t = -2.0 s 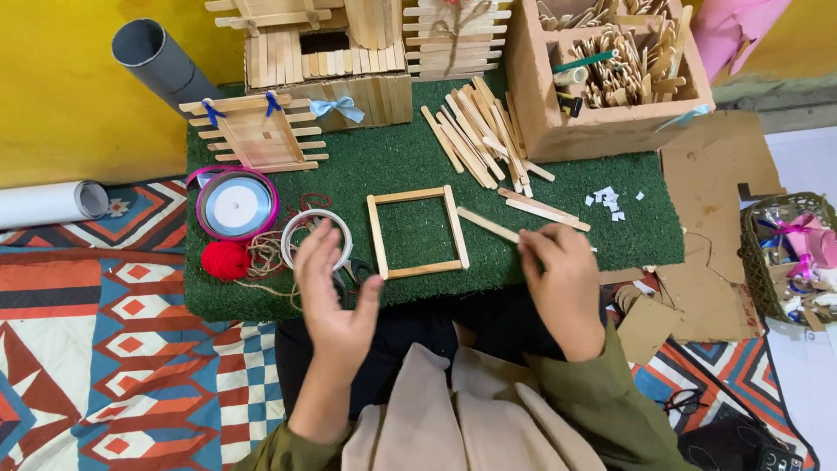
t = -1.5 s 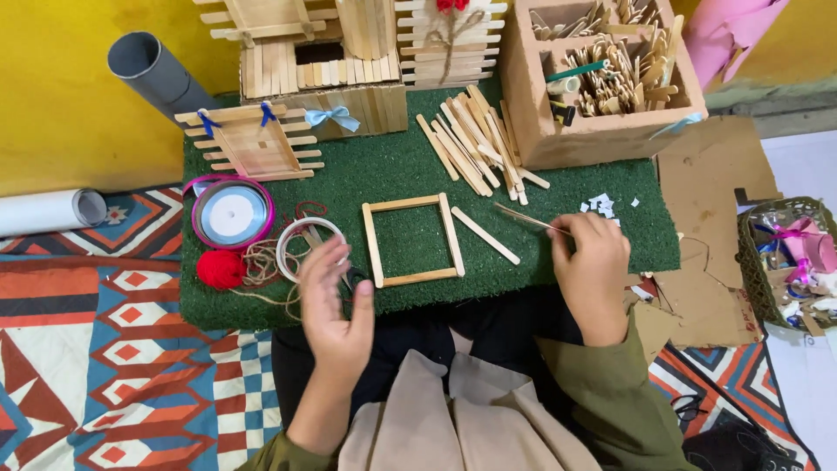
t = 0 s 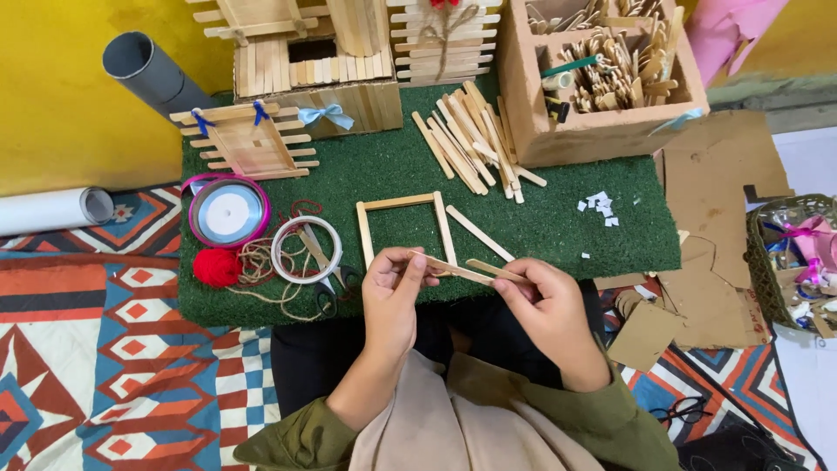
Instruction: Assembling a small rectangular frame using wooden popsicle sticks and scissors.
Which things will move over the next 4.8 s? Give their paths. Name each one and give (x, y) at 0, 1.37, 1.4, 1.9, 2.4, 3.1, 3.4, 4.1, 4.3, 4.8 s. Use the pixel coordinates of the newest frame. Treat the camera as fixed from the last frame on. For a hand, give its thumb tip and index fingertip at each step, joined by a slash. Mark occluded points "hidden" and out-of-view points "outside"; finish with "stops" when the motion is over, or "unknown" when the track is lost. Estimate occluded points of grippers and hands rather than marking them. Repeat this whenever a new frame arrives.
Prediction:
light wooden popsicle stick: hidden (496, 155) (498, 155) (485, 211) (454, 255) (451, 264) (448, 277) (498, 215) (499, 214) (498, 222)
pair of popsicle sticks, one brown and one pale: (471, 271) (519, 226) (519, 226) (519, 226) (519, 226) (519, 226) (519, 226) (519, 226) (519, 226) (542, 212)
left hand: (418, 258)/(420, 251) (277, 257)/(240, 237) (278, 256)/(240, 237) (317, 254)/(276, 231) (427, 247)/(430, 232) (427, 250)/(435, 242) (425, 261)/(430, 259) (322, 280)/(288, 247) (287, 284)/(250, 253) (315, 286)/(310, 258)
right hand: (494, 283)/(497, 283) (514, 178)/(523, 172) (521, 175)/(525, 173) (517, 248)/(520, 241) (491, 281)/(496, 274) (485, 282)/(488, 283) (486, 296)/(484, 296) (533, 242)/(534, 235) (536, 240)/(533, 231) (565, 224)/(559, 212)

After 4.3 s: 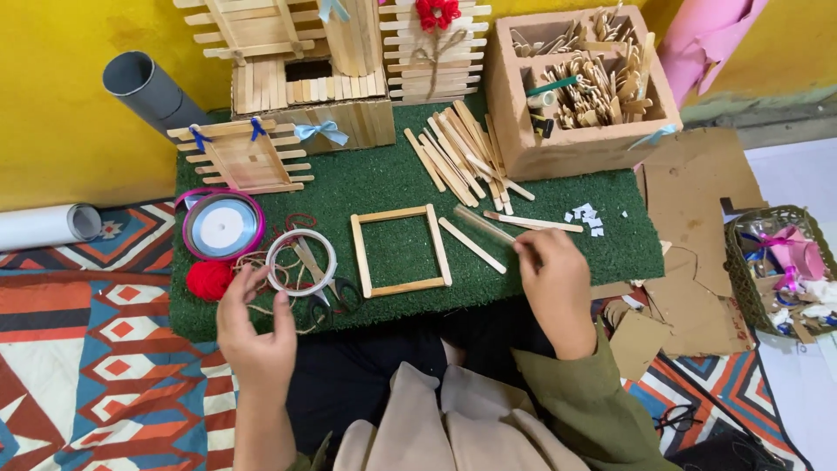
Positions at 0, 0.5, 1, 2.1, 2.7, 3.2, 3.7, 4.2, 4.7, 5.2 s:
pair of popsicle sticks, one brown and one pale: (530, 222) (527, 221) (580, 218) (546, 225) stops
white tape roll: (301, 262) (307, 265) (301, 260) (241, 293) (309, 311) (300, 309) (289, 328) (272, 333) (288, 333) (310, 316)
black-handled scissors: (320, 280) (320, 280) (320, 280) (320, 280) (320, 280) (320, 280) (320, 266) (332, 256) (372, 250) (368, 297)
left hand: (283, 295)/(247, 265) (310, 298)/(305, 270) (316, 289)/(314, 264) (231, 314)/(203, 298) (326, 345)/(293, 297) (335, 337)/(299, 301) (294, 343)/(273, 308) (264, 336)/(251, 305) (283, 332)/(273, 296) (300, 328)/(291, 286)
right hand: (523, 250)/(521, 242) (551, 235)/(545, 223) (589, 246)/(593, 237) (589, 264)/(588, 257) (516, 253)/(517, 215) (312, 328)/(296, 302) (335, 291)/(330, 274) (347, 296)/(357, 274) (367, 297)/(359, 263) (367, 353)/(375, 298)

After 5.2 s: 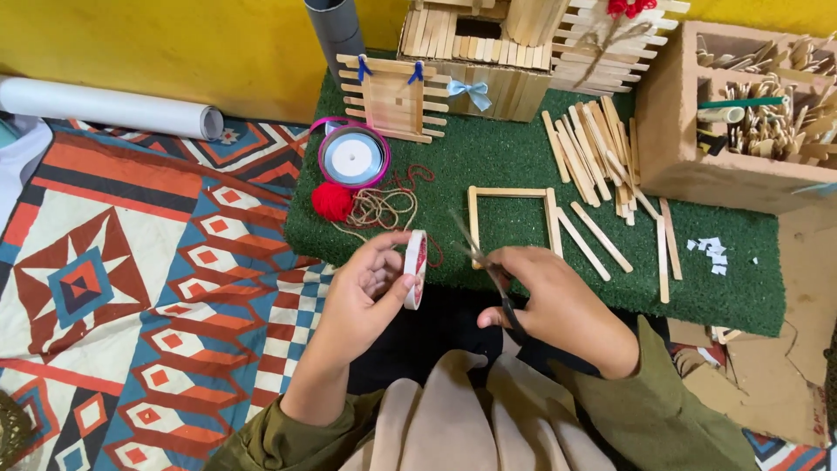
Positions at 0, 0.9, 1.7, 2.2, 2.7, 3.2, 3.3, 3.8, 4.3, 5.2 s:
pale popsicle stick: (583, 243) (583, 243) (583, 243) (583, 243) (583, 243) (583, 243) (583, 243) (590, 245) (506, 276) (521, 319)
white tape roll: (415, 270) (433, 287) (395, 272) (385, 281) (393, 290) (445, 294) (459, 291) (398, 218) stops
black-handled scissors: (487, 268) (469, 281) (440, 273) (451, 225) (416, 209) (524, 195) stops
left hand: (411, 278)/(411, 236) (432, 294)/(439, 268) (400, 286)/(405, 263) (386, 304)/(389, 275) (380, 294)/(378, 245) (414, 298)/(410, 240) (428, 301)/(382, 215) (406, 248)/(415, 205) (495, 274)/(496, 249) (530, 316)/(535, 309)
right hand: (468, 322)/(483, 272) (494, 321)/(498, 278) (488, 271)/(464, 267) (466, 266)/(485, 234) (427, 271)/(429, 246) (431, 252)/(427, 239) (444, 263)/(443, 250) (613, 275)/(617, 248) (528, 303)/(548, 285) (550, 307)/(550, 299)

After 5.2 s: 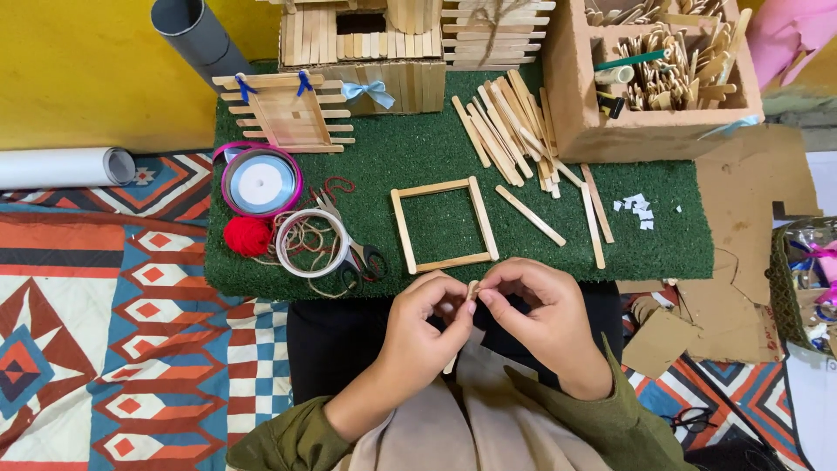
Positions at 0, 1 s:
pale popsicle stick: (464, 314) (472, 292)
right hand: (487, 299)/(485, 291) (485, 298)/(507, 260)

